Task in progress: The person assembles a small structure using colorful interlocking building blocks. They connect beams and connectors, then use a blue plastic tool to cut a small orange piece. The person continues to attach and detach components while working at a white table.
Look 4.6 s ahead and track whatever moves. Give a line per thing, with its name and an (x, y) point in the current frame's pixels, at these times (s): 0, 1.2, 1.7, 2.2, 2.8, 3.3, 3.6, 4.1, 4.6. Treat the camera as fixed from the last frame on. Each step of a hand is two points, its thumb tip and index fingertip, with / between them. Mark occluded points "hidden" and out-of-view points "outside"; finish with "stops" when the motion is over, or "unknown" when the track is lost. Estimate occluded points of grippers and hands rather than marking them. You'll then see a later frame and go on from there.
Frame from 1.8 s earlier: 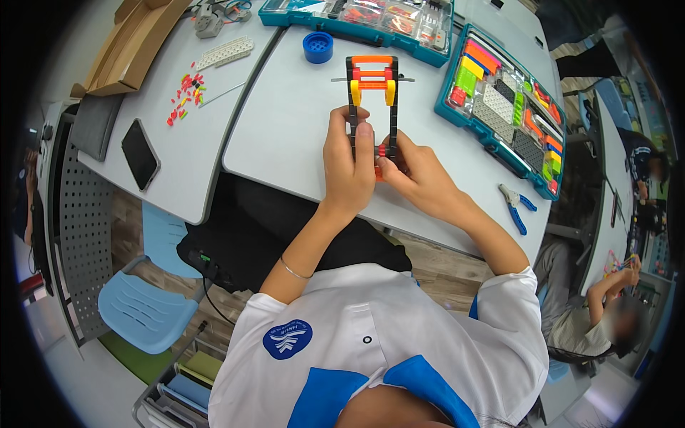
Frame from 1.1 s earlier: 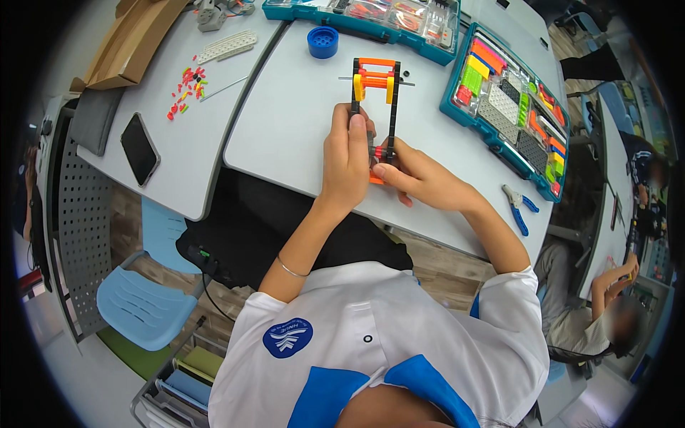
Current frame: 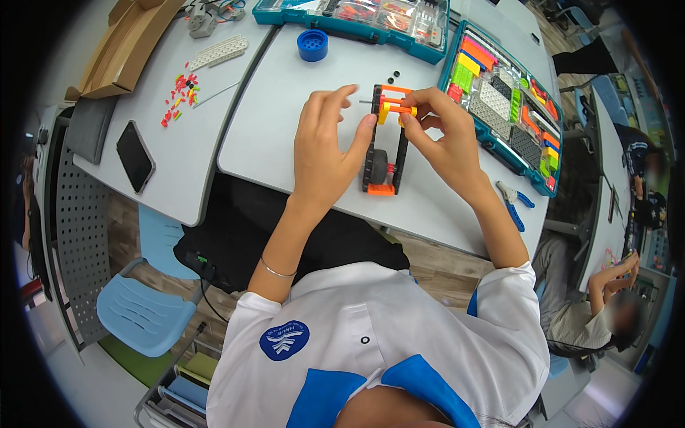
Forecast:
black beam assembly with wheel and yellow arms: (386, 141) (377, 157) (370, 171) (370, 176) (370, 167) (370, 159) (369, 161) (378, 153) (381, 128)
short orange rod: (398, 109) (378, 118) (376, 126) (379, 129) (384, 120) (360, 67) stops
orange perforated connector plate: (380, 190) (375, 208) (364, 217) (365, 220) (364, 211) (361, 207) (360, 208) (380, 204) (380, 175)
left hand: (371, 118)/(366, 98) (378, 123)/(382, 117) (375, 128)/(378, 123) (377, 125)/(375, 130) (377, 114)/(378, 122) (356, 69)/(353, 65) (355, 71)/(355, 60) (369, 124)/(361, 103) (368, 111)/(362, 80)
right hand: (404, 117)/(404, 106) (389, 127)/(390, 117) (381, 133)/(391, 130) (384, 135)/(396, 133) (385, 127)/(397, 126) (389, 126)/(396, 123) (386, 126)/(394, 123) (395, 120)/(400, 116) (403, 110)/(391, 93)

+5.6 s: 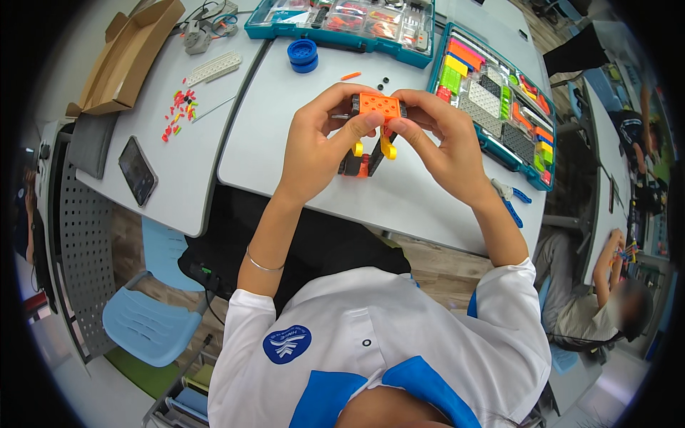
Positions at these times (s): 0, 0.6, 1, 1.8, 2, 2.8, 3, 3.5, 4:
black beam assembly with wheel and yellow arms: (372, 131) (372, 131) (383, 134) (376, 141) (385, 117) (351, 91) (358, 97) (365, 98) (371, 93)
orange perforated connector plate: (362, 171) hidden hidden (338, 186) (339, 170) (357, 150) (361, 157) hidden hidden
left hand: (380, 115)/(377, 97) (381, 123)/(371, 92) (390, 132)/(387, 101) (384, 123)/(384, 93) (363, 119)/(364, 102) (332, 88)/(350, 100) (358, 98)/(353, 106) (359, 103)/(357, 102) (365, 96)/(361, 98)
right hand: (389, 128)/(393, 101) (395, 122)/(390, 89) (404, 126)/(398, 101) (407, 122)/(397, 97) (434, 85)/(417, 74) (364, 131)/(361, 130) (360, 145)/(361, 145) (358, 146)/(363, 150) (359, 141)/(368, 144)

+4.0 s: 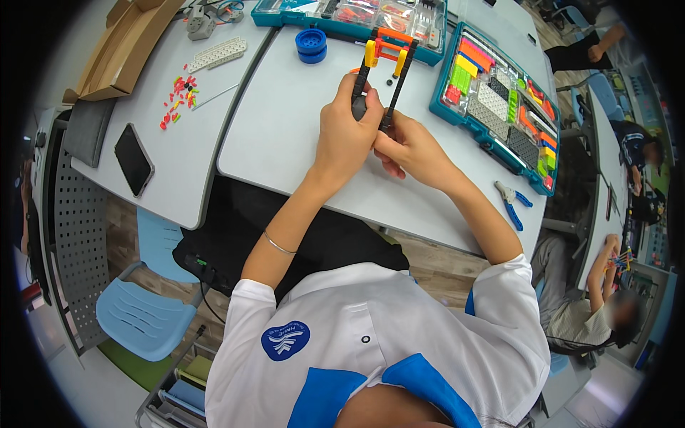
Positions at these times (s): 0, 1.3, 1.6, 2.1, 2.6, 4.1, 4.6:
black beam assembly with wheel and yellow arms: (382, 88) (373, 126) (372, 120) (373, 126) (370, 136) (385, 150) (384, 146)
orange perforated connector plate: hidden (377, 175) (375, 168) (376, 177) (348, 181) (377, 199) (375, 198)
left hand: (376, 90)/(371, 92) (367, 76)/(379, 79) (374, 77)/(378, 74) (371, 79)/(380, 80) (402, 108)/(393, 99) (402, 114)/(396, 99) (396, 102)/(394, 90)
right hand: (367, 136)/(375, 139) (385, 128)/(382, 108) (384, 124)/(383, 103) (389, 132)/(382, 109) (406, 121)/(402, 92) (408, 124)/(396, 107) (405, 110)/(393, 99)

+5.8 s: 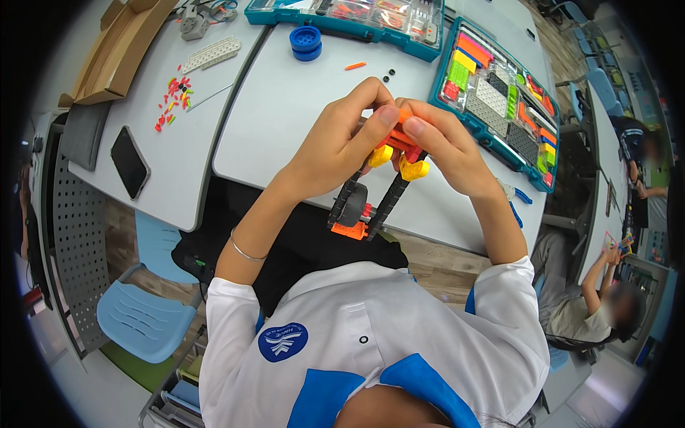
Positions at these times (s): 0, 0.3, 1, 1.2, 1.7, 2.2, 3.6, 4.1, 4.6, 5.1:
black beam assembly with wheel and yellow arms: (380, 174) (386, 157) (384, 156) (384, 158) (387, 152) (385, 152) (395, 79) (400, 91) (400, 118) (395, 125)
orange perforated connector plate: (349, 230) (349, 206) (348, 206) (342, 208) (351, 202) (349, 200) (339, 84) (381, 70) (386, 73) (390, 67)
left hand: (398, 111)/(387, 124) (398, 103)/(388, 117) (396, 95)/(396, 112) (397, 91)/(400, 113) (400, 79)/(402, 107) (401, 83)/(402, 105) (352, 82)/(347, 64) (393, 84)/(389, 59) (399, 79)/(401, 71) (394, 74)/(387, 72)
right hand: (404, 120)/(390, 140) (407, 112)/(396, 128) (405, 104)/(394, 124) (409, 99)/(396, 124) (408, 92)/(396, 114) (411, 91)/(393, 116) (451, 63)/(445, 39) (404, 86)/(401, 55) (414, 95)/(413, 72) (391, 78)/(404, 77)

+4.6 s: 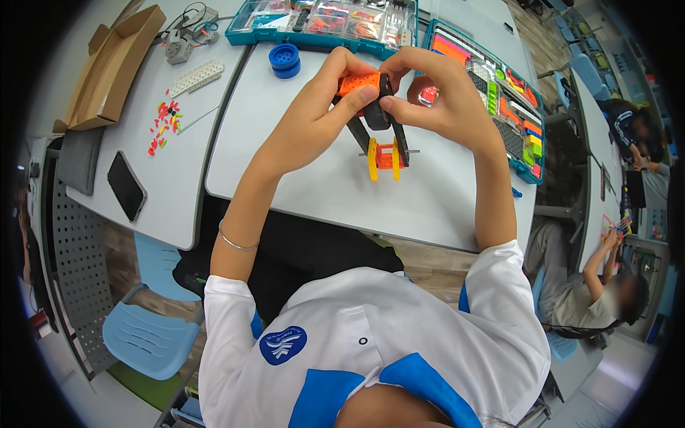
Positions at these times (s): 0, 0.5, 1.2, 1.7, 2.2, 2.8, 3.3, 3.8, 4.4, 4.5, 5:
black beam assembly with wheel and yellow arms: (377, 126) (374, 133) (361, 142) (365, 138) (369, 135) (380, 146) (387, 152) (375, 133) (373, 146) (373, 147) (370, 142)
orange perforated connector plate: (360, 85) (365, 77) (360, 86) (366, 84) hidden hidden hidden (354, 75) (352, 98) (353, 98) (348, 89)
left hand: (372, 89)/(374, 81) (369, 84)/(362, 83) (346, 89)/(347, 83) (354, 87)/(348, 87) (360, 71)/(361, 91) (363, 83)/(360, 104) (367, 86)/(374, 107) (356, 78)/(352, 101) (356, 106)/(339, 110) (355, 106)/(339, 111) (351, 95)/(334, 102)
right hand: (388, 103)/(386, 81) (366, 88)/(380, 85) (355, 90)/(360, 96) (362, 82)/(363, 94) (368, 77)/(352, 85) (374, 82)/(352, 98) (376, 87)/(352, 98) (368, 95)/(360, 91) (370, 111)/(371, 104) (370, 111)/(371, 104) (361, 104)/(356, 94)

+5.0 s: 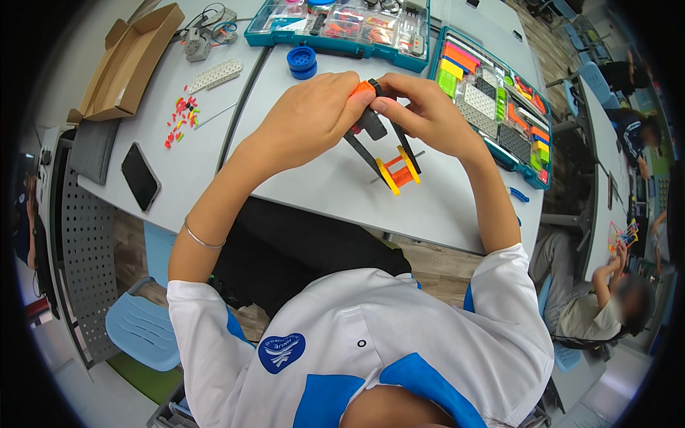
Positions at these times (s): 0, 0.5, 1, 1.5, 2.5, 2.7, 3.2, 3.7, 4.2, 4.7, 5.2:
black beam assembly with wheel and yellow arms: (382, 141) (380, 136) (381, 141) (386, 132) (376, 122) (376, 126) (374, 128) (367, 131) (364, 131) (365, 124) (359, 131)
orange perforated connector plate: (362, 90) (361, 89) (361, 92) (315, 65) (314, 91) stops
left hand: (364, 96)/(348, 103) (364, 94)/(352, 107) (360, 99)/(348, 106) (325, 71)/(316, 74) (364, 113)/(362, 97) (366, 115)/(365, 100) (362, 115)/(364, 103) (355, 111)/(360, 105) (347, 107)/(356, 106) (368, 117)/(359, 97) (358, 111)/(354, 96)
right hand: (374, 105)/(369, 96) (373, 107)/(369, 101) (374, 104)/(370, 106) (383, 93)/(386, 103) (385, 80)/(381, 84) (375, 100)/(365, 78) (379, 118)/(368, 78) (376, 118)/(366, 81) (380, 125)/(371, 84) (378, 120)/(369, 81) (369, 118)/(365, 100)

